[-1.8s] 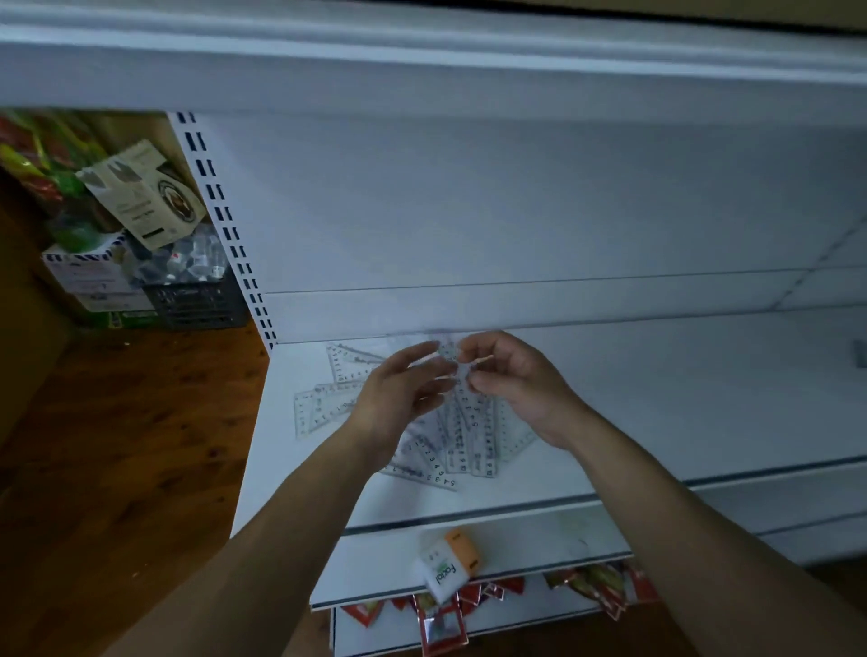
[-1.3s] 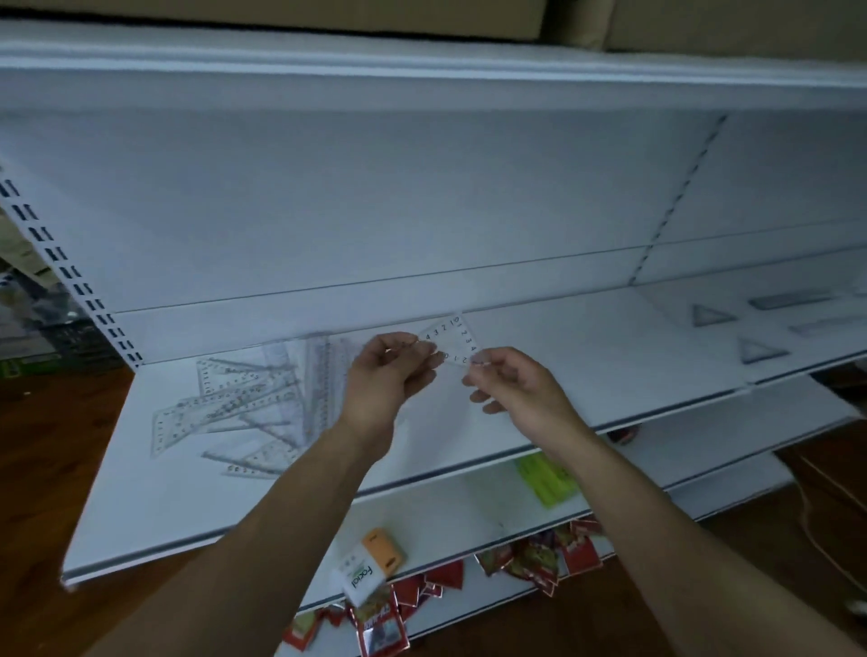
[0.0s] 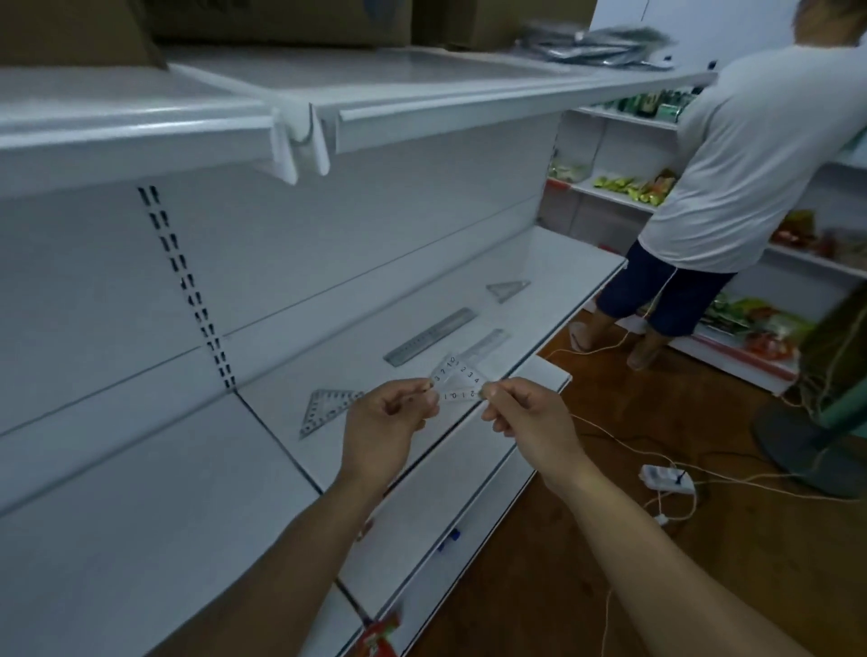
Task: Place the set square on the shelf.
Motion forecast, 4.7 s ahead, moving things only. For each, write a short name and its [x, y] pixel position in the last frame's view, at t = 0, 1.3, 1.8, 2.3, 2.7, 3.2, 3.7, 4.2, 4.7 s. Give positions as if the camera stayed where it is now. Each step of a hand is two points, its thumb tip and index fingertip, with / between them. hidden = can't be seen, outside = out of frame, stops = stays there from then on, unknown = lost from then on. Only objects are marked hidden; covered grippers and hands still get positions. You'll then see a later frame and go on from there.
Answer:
clear set square with bold black markings: [457, 381] [328, 400] stops
left hand: [429, 395]/[430, 384] [305, 419]/[295, 409] [310, 424]/[297, 415] [311, 423]/[298, 415] [287, 449]/[272, 440] outside unknown
right hand: [489, 385]/[479, 398] [361, 394]/[357, 389] [363, 397]/[357, 387] [364, 395]/[358, 388] [342, 380]/[330, 374] [113, 574]/[90, 543] unknown

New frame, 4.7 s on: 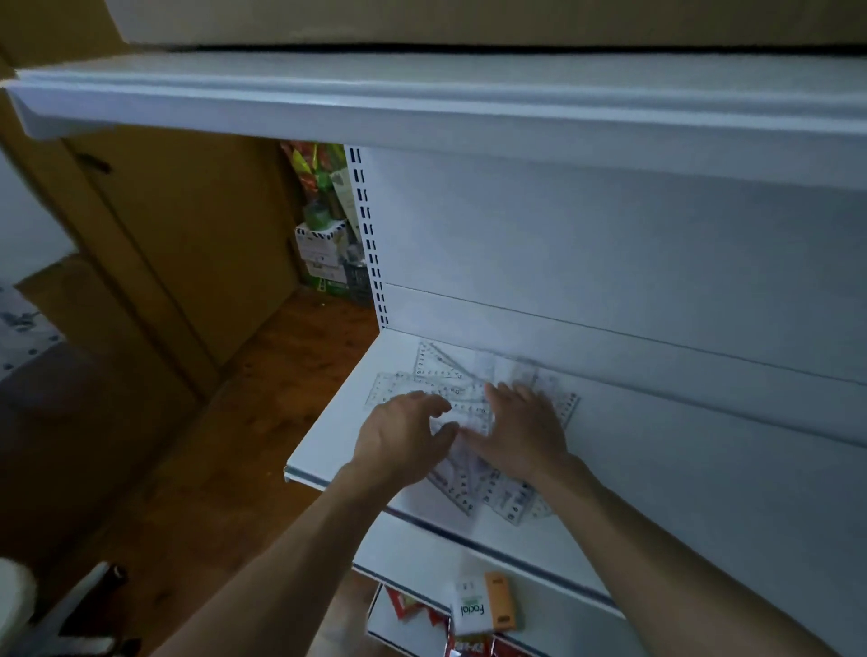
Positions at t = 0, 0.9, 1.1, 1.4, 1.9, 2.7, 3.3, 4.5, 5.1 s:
clear set square with faint markings: hidden [482, 370] [487, 368] [459, 367] [534, 403] outside hidden outside outside
left hand: [463, 416]/[453, 396] [428, 396]/[431, 381] [434, 391]/[439, 377] [443, 369]/[449, 351] [502, 401]/[511, 396] outside unknown
right hand: [456, 422]/[488, 376] [497, 369]/[496, 372] [512, 357]/[507, 363] [480, 359]/[475, 356] [566, 436]/[559, 437] outside unknown

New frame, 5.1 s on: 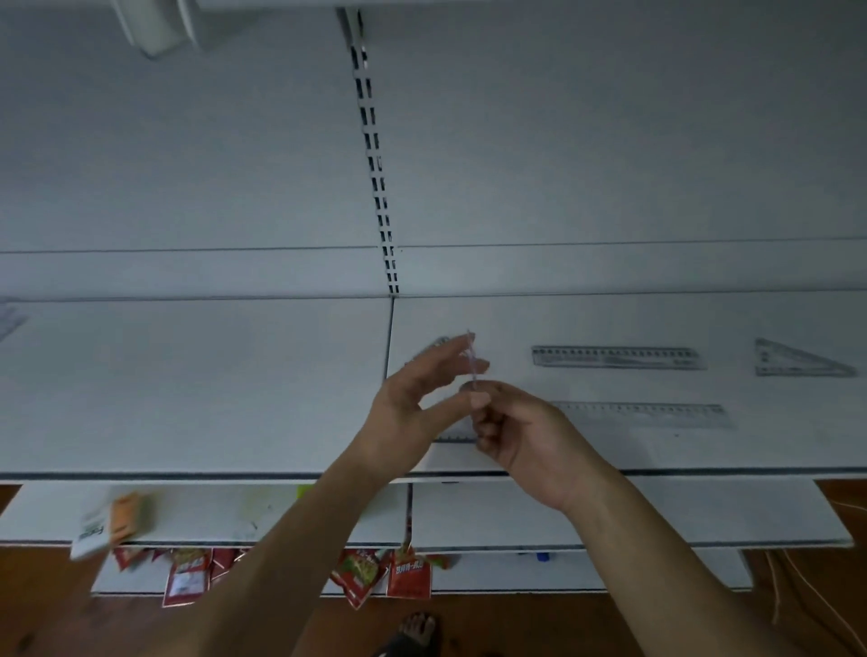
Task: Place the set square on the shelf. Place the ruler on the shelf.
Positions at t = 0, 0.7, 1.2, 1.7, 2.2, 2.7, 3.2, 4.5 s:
clear set square with faint markings: [471, 363] [455, 402] [456, 416] [447, 421] [450, 421] stops
left hand: [484, 394]/[473, 341] [443, 421]/[438, 364] [421, 428]/[418, 404] [418, 440]/[413, 416] [419, 440]/[411, 421] [386, 439]/[374, 411] [140, 498]/[131, 456] outside
right hand: [474, 392]/[460, 388] [480, 420]/[475, 388] [482, 426]/[481, 406] [479, 438]/[478, 413] [484, 439]/[480, 424] [485, 419]/[478, 410] [235, 405]/[239, 377] outside

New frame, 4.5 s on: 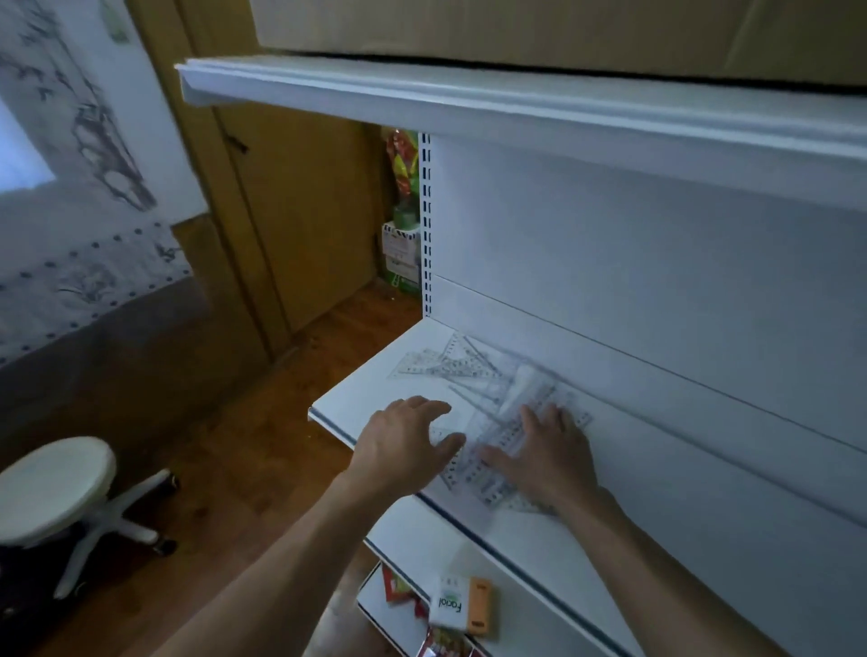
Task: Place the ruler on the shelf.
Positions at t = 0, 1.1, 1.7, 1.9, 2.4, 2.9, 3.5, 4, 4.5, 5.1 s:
clear ruler with bold black markings: hidden [520, 429] [530, 392] [509, 364] [467, 366] [644, 503] hidden hidden hidden hidden
left hand: [468, 429]/[453, 398] [456, 407]/[466, 383] [466, 406]/[477, 390] [473, 386]/[483, 371] [444, 343]/[451, 329] [576, 441]/[588, 425] unknown
right hand: [477, 443]/[527, 399] [513, 432]/[539, 429] [550, 431]/[554, 417] [532, 405]/[534, 395] [510, 416]/[520, 394] [753, 601]/[731, 600] unknown

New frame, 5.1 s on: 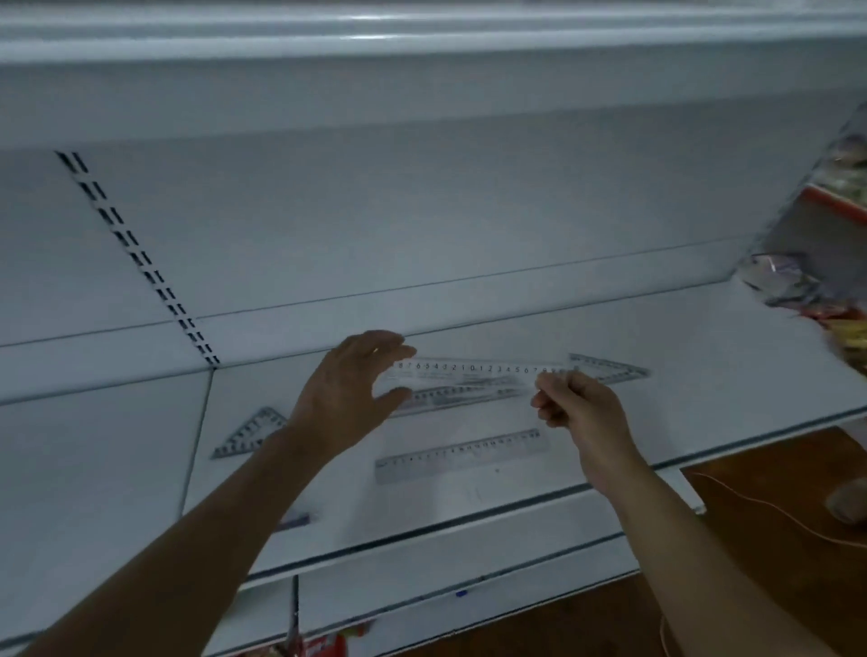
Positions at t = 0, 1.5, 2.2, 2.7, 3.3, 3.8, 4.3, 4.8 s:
clear ruler with bold black markings: [481, 371] [449, 396] [446, 396] stops
left hand: [405, 392]/[407, 351] [408, 412]/[407, 379] [399, 411]/[400, 392] [393, 410]/[394, 389] [393, 408]/[389, 402] [385, 406]/[376, 383] [68, 603]/[60, 559] outside
right hand: [541, 376]/[538, 396] [487, 393]/[477, 367] [489, 394]/[477, 372] [488, 392]/[477, 372] [491, 393]/[480, 375] [459, 376]/[450, 361] [173, 476]/[178, 447] outside

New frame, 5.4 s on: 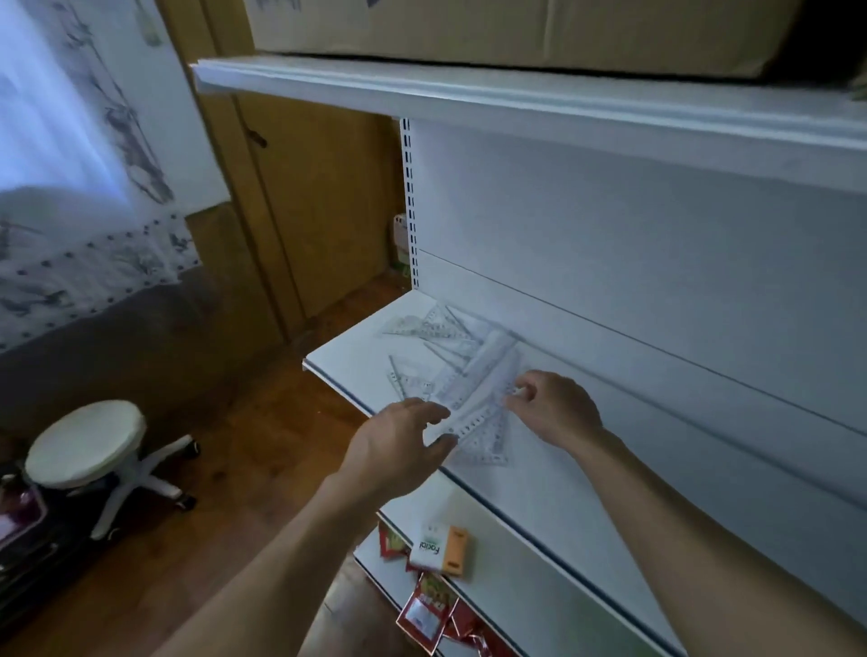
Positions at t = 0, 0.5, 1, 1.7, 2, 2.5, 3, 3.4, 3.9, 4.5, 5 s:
clear ruler with faint markings: [490, 386] [468, 387] [464, 337] [448, 321] [500, 373] outside hidden hidden hidden hidden hidden
left hand: [458, 428]/[452, 403] [448, 387]/[456, 371] [429, 359]/[441, 355] [432, 301]/[445, 292] [474, 341]/[489, 334] outside unknown
right hand: [503, 394]/[516, 395] [471, 394]/[502, 409] [478, 359]/[484, 371] [482, 361]/[487, 358] [544, 411]/[539, 412] outside unknown

